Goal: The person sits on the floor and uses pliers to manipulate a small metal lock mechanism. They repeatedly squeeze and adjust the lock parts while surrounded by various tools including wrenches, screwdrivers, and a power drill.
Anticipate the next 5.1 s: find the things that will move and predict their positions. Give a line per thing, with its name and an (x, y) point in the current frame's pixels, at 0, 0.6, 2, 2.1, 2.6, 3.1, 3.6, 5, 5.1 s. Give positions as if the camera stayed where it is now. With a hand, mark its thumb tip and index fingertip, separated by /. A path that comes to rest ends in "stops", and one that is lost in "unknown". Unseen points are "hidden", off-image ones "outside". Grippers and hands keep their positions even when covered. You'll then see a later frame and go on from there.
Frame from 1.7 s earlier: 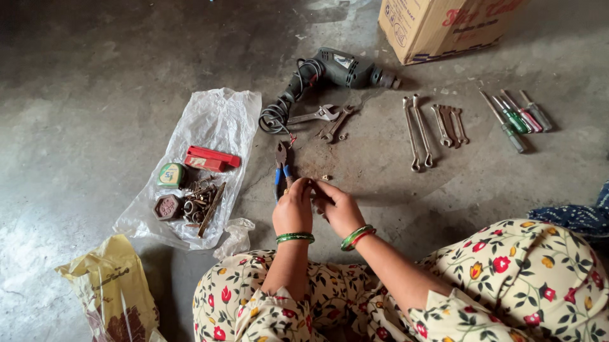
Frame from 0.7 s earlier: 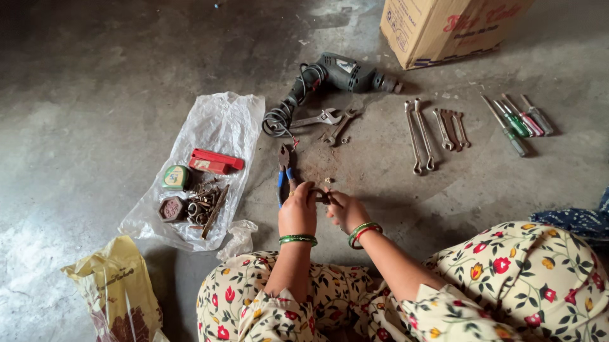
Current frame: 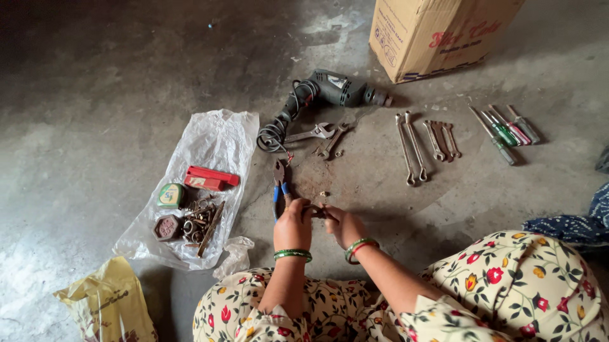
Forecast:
left hand: (309, 208)/(306, 202) (307, 207)/(302, 201) (310, 208)/(306, 203) (306, 206)/(302, 202) (299, 207)/(296, 206) (305, 211)/(304, 211) (306, 220)/(308, 220) stops
right hand: (324, 215)/(320, 211) (316, 219)/(310, 197) (323, 220)/(317, 203) (314, 222)/(311, 199) (327, 215)/(324, 226) (333, 220)/(332, 208) (325, 209)/(334, 236) (326, 209)/(335, 240) (334, 198)/(337, 221)

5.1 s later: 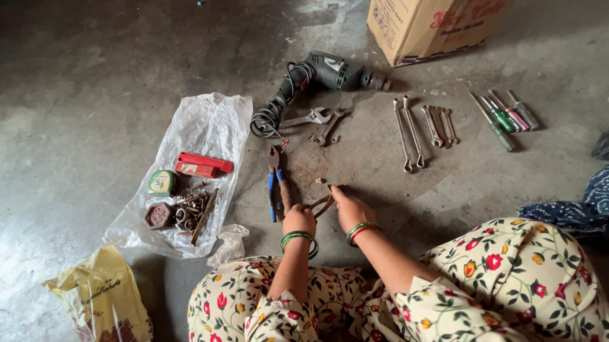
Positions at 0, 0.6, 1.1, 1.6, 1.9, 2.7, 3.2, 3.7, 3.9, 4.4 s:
rusty metal pincers: (324, 203) (326, 202) (324, 205) (327, 204) (323, 205) (326, 206) (325, 203) (323, 205) (324, 202) (336, 193)
left hand: (305, 208)/(307, 206) (306, 208)/(307, 208) (306, 208)/(306, 208) (310, 207)/(309, 207) (321, 217)/(311, 204) (321, 219)/(315, 208) (324, 220)/(314, 210) (321, 218)/(312, 204) (324, 219)/(314, 206) (336, 211)/(324, 197)
right hand: (334, 185)/(337, 208) (320, 200)/(330, 223) (332, 196)/(342, 223) (335, 189)/(339, 204) (332, 196)/(339, 212) (336, 196)/(339, 207) (333, 198)/(330, 196) (337, 193)/(340, 205) (337, 199)/(329, 196) (353, 173)/(353, 173)

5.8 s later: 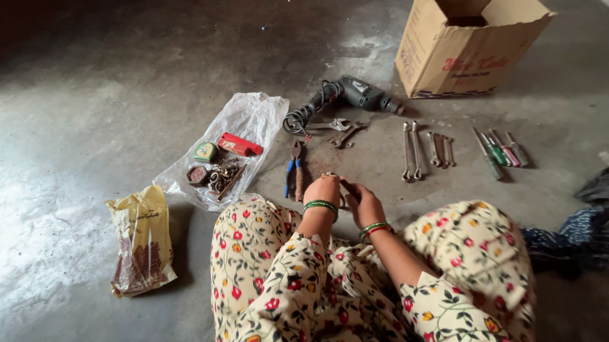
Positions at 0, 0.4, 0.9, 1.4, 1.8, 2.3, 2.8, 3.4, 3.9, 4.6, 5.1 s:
rusty metal pincers: (343, 199) (349, 190) (343, 184) (336, 178) (331, 178) (327, 186) stops
small reddish-brown sandpaper strip: (350, 189) (360, 193) (351, 188) (343, 184) (336, 181) hidden hidden hidden hidden hidden (332, 184)
left hand: (334, 190)/(335, 185) (334, 194)/(336, 190) (329, 183)/(328, 181) (330, 177)/(333, 176) (328, 174)/(327, 175) (325, 175)/(324, 175) (326, 172)/(328, 172) (321, 174)/(323, 174) stops
right hand: (348, 196)/(351, 187) (353, 193)/(359, 191) (340, 192)/(337, 201) (336, 182)/(330, 184) (330, 181)/(328, 173) (332, 188)/(330, 191) (333, 184)/(328, 192) (334, 192)/(332, 186) (330, 184)/(332, 188) (332, 192)/(330, 189) (329, 186)/(326, 177)

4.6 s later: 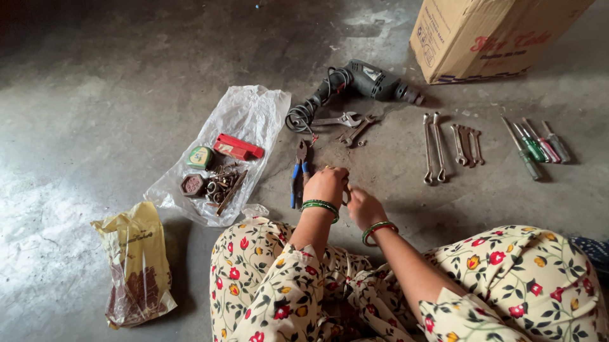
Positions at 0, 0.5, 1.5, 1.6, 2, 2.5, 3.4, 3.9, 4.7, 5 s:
right hand: (353, 195)/(349, 190) (351, 191)/(346, 179) (352, 197)/(349, 189) (351, 189)/(348, 175) (352, 194)/(352, 180) (349, 194)/(348, 182) (346, 190)/(341, 197) (348, 194)/(344, 184) stops

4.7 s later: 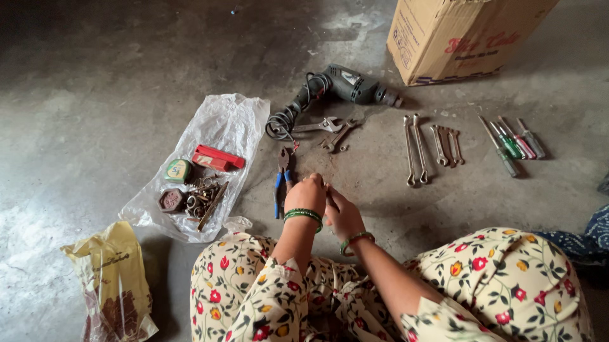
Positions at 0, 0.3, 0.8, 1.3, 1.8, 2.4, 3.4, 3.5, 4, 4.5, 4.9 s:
rusty metal pincers: (326, 194) (328, 196) (324, 197) (328, 199) (325, 199) (344, 177) (324, 179) (322, 180) (321, 178) (328, 187) (331, 189)
small reddish-brown sandpaper strip: (332, 201) (334, 202) (334, 201) (342, 201) (349, 201) (374, 146) (335, 151) hidden hidden hidden hidden
left hand: (326, 182)/(318, 186) (324, 185)/(318, 188) (321, 187)/(318, 184) (325, 188)/(323, 185) (311, 189)/(307, 186) (331, 186)/(340, 185) (293, 172)/(334, 179) (290, 172)/(332, 181) (289, 169)/(327, 185) (302, 175)/(332, 194) (304, 179)/(337, 201)
right hand: (330, 202)/(327, 192) (328, 202)/(326, 190) (330, 204)/(326, 202) (332, 213)/(332, 214) (345, 201)/(342, 206) (370, 151)/(362, 142) (348, 168)/(333, 145) (337, 161)/(347, 174) (320, 178)/(340, 200) (321, 177)/(340, 200) (332, 178)/(351, 197)

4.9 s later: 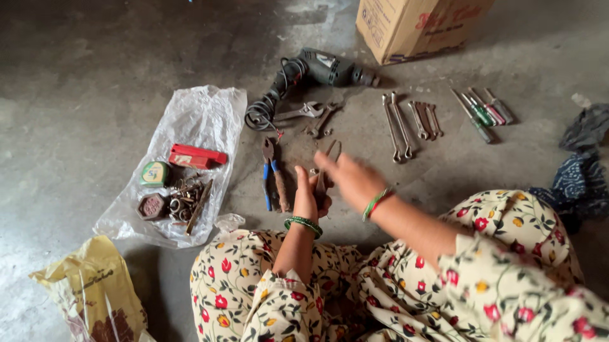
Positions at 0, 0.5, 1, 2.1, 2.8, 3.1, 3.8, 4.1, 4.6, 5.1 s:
rusty metal pincers: (324, 174) (322, 178) (318, 176) (323, 179) (326, 184) (326, 184) (329, 177) (327, 175) (328, 180) (335, 186)
left hand: (295, 166)/(330, 185) (295, 169)/(330, 177) (293, 168)/(323, 183) (305, 171)/(328, 194) (311, 174)/(330, 191) (310, 171)/(332, 194) (313, 171)/(331, 191) (309, 170)/(328, 193) (310, 172)/(330, 192) (319, 175)/(336, 190)
right hand: (325, 162)/(344, 180) (333, 151)/(340, 159) (321, 175)/(332, 195) (331, 172)/(340, 193) (339, 163)/(341, 173) (337, 158)/(347, 186) (333, 180)/(333, 179) (324, 183)/(330, 190) (342, 168)/(348, 181) (352, 153)/(361, 176)

